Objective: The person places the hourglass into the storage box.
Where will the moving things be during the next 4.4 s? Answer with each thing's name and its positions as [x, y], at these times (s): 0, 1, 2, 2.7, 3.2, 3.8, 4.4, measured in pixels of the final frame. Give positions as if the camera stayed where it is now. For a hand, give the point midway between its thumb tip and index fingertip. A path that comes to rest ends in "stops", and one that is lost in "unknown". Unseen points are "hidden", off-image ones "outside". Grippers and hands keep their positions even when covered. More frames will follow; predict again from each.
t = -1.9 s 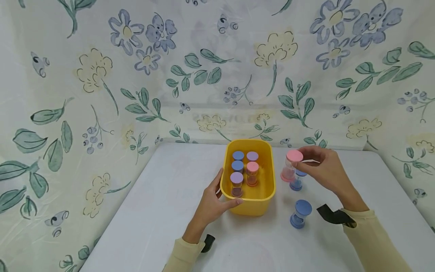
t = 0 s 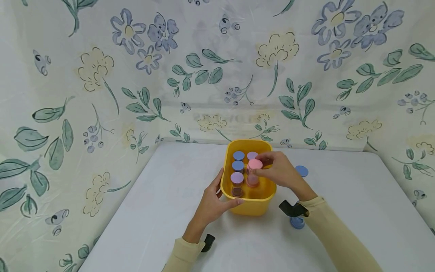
pink hourglass: [254, 172] [253, 183] [251, 184] stops
right hand: [242, 165] [239, 179] [236, 180] [242, 181] [259, 158] [289, 155] [290, 167]

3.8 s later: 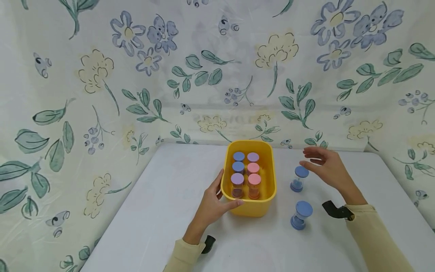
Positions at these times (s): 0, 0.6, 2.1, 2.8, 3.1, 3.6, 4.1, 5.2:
blue hourglass: [299, 179] [299, 179] [299, 168] [277, 163] [262, 164] [246, 174] [241, 183] [237, 191]
right hand: [289, 155] [290, 168] [288, 159] [267, 151] [253, 155] [236, 164] [228, 174] [225, 189]

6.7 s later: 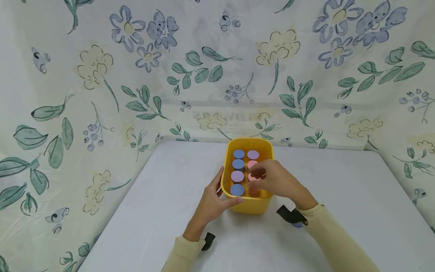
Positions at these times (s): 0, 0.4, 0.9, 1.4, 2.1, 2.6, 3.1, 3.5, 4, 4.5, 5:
blue hourglass: [298, 223] [298, 223] [298, 223] [298, 223] [300, 214] [300, 213] [302, 205] [302, 195] [295, 186] [284, 176] [266, 175]
right hand: [237, 180] [263, 168] [289, 176] [293, 193] [289, 203] [289, 204] [293, 196] [293, 185] [286, 175] [275, 164] [257, 163]

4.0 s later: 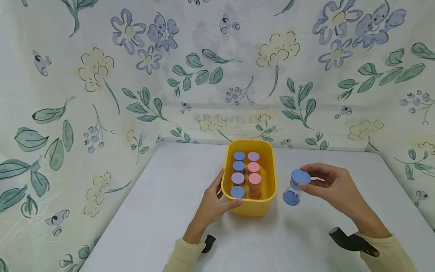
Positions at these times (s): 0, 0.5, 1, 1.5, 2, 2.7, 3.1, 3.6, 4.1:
blue hourglass: [296, 187] [284, 178] [266, 177] [256, 184] [254, 186] [253, 190] [252, 192] stops
right hand: [287, 176] [275, 165] [257, 165] [244, 172] [242, 176] [239, 185] [239, 190] stops

